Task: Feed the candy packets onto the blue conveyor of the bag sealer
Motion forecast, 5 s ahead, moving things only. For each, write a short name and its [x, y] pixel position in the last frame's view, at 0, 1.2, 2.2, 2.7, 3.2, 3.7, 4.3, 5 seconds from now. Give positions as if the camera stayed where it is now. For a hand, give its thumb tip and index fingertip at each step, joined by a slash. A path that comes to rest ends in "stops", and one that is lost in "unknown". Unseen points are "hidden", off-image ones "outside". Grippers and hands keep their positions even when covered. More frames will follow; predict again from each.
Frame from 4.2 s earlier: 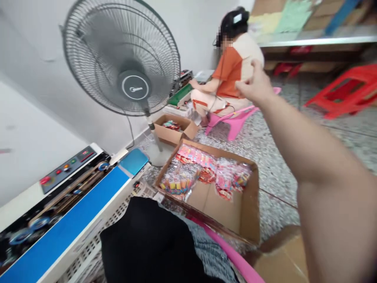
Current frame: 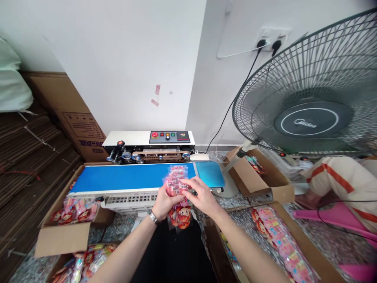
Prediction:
stack of pink candy packets: [178, 197] [169, 187] [174, 186] [173, 181] [166, 176] [168, 190] [173, 189] [172, 188]
pink candy packet: hidden [178, 168] [112, 167] hidden hidden hidden hidden hidden
pink candy packet: hidden hidden hidden [184, 191] [181, 197] [195, 168] [154, 169] [154, 169]
left hand: [185, 196]/[180, 183] [172, 180]/[168, 175] [177, 182]/[173, 175] [180, 181]/[175, 175] [175, 177]/[169, 173] [169, 185]/[168, 181] [175, 184]/[174, 178] [175, 184]/[174, 177]
right hand: [185, 190]/[182, 181] [177, 179]/[179, 169] [182, 182]/[183, 170] [185, 182]/[186, 174] [186, 181]/[187, 176] [194, 159]/[197, 154] [186, 169]/[184, 170] [185, 171]/[183, 169]

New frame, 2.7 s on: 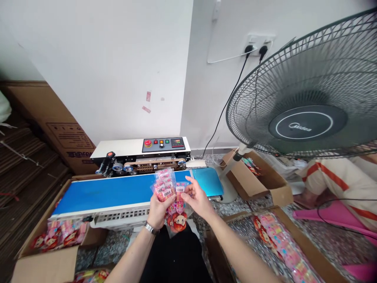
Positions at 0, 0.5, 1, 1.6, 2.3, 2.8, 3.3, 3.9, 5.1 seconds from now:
stack of pink candy packets: [167, 195] [160, 190] [162, 207] [167, 205] [166, 204] [165, 207] [170, 206] [164, 202] [167, 200]
pink candy packet: [180, 207] [177, 213] [191, 176] [147, 182] [147, 182] hidden hidden hidden hidden
pink candy packet: hidden hidden hidden [177, 184] [176, 187] [192, 176] [158, 176] [158, 176] hidden
pink candy packet: hidden hidden hidden hidden hidden hidden hidden [185, 188] [126, 181]
left hand: [175, 196]/[170, 187] [170, 190]/[163, 185] [163, 200]/[163, 195] [170, 198]/[169, 191] [170, 199]/[168, 190] [166, 200]/[166, 195] [171, 199]/[170, 190] [167, 196]/[164, 189] [167, 195]/[164, 188]
right hand: [181, 195]/[181, 185] [182, 194]/[183, 188] [190, 166]/[192, 161] [181, 180]/[179, 181] [180, 183]/[178, 180] [196, 170]/[195, 168] [178, 183]/[175, 185] [188, 178]/[189, 180] [177, 186]/[176, 187]

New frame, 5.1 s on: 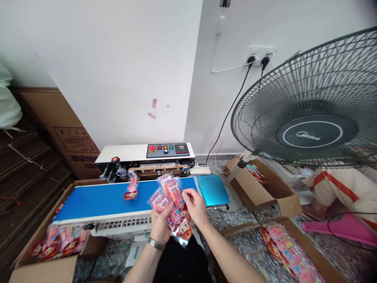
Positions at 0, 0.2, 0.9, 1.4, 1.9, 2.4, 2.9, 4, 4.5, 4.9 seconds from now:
stack of pink candy packets: [173, 208] [173, 208] [169, 209] [171, 211] [172, 212] [170, 202] [170, 212] [175, 213] [174, 212] [173, 218]
pink candy packet: hidden hidden hidden hidden hidden [185, 212] [197, 183] [118, 191] [118, 191] hidden
pink candy packet: hidden hidden hidden hidden hidden hidden hidden [187, 185] [150, 188] [150, 188]
pink candy packet: hidden hidden hidden hidden hidden hidden hidden hidden [197, 186] [185, 185]
left hand: [173, 203]/[169, 195] [173, 203]/[169, 195] [171, 203]/[165, 195] [173, 205]/[167, 196] [175, 206]/[168, 198] [176, 201]/[170, 194] [173, 207]/[167, 200] [174, 205]/[172, 200] [176, 206]/[173, 201] [176, 209]/[173, 203]
right hand: [183, 194]/[181, 194] [180, 196]/[182, 193] [178, 201]/[181, 197] [180, 197]/[178, 196] [182, 198]/[178, 196] [187, 200]/[187, 199] [197, 177]/[197, 175] [187, 178]/[188, 175] [197, 180]/[198, 178] [187, 180]/[187, 172]

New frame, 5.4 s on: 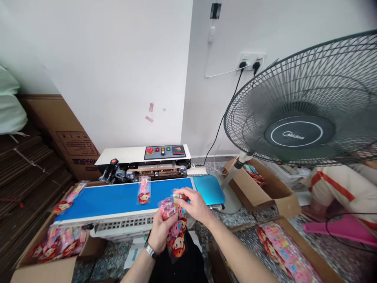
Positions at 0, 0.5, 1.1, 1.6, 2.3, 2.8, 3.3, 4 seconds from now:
stack of pink candy packets: [173, 224] [171, 227] [168, 213] [166, 216] [167, 215] [167, 214] [166, 224] [176, 214]
yellow and pink candy packet: [180, 208] [197, 188] [166, 185] [166, 185] [166, 185] hidden hidden hidden
pink candy packet: hidden hidden hidden [194, 185] [147, 188] [147, 188] hidden hidden
pink candy packet: hidden hidden hidden hidden [177, 213] [179, 217] [192, 183] [146, 189]
left hand: [178, 213]/[176, 206] [173, 212]/[171, 211] [172, 201]/[171, 196] [170, 206]/[166, 202] [175, 205]/[171, 197] [177, 207]/[172, 200] [165, 205]/[166, 204] [171, 196]/[172, 194]
right hand: [178, 199]/[175, 192] [195, 180]/[196, 179] [169, 215]/[173, 190] [191, 180]/[194, 173] [177, 204]/[179, 187] [179, 205]/[179, 197] [191, 175]/[194, 172] [176, 212]/[175, 207]

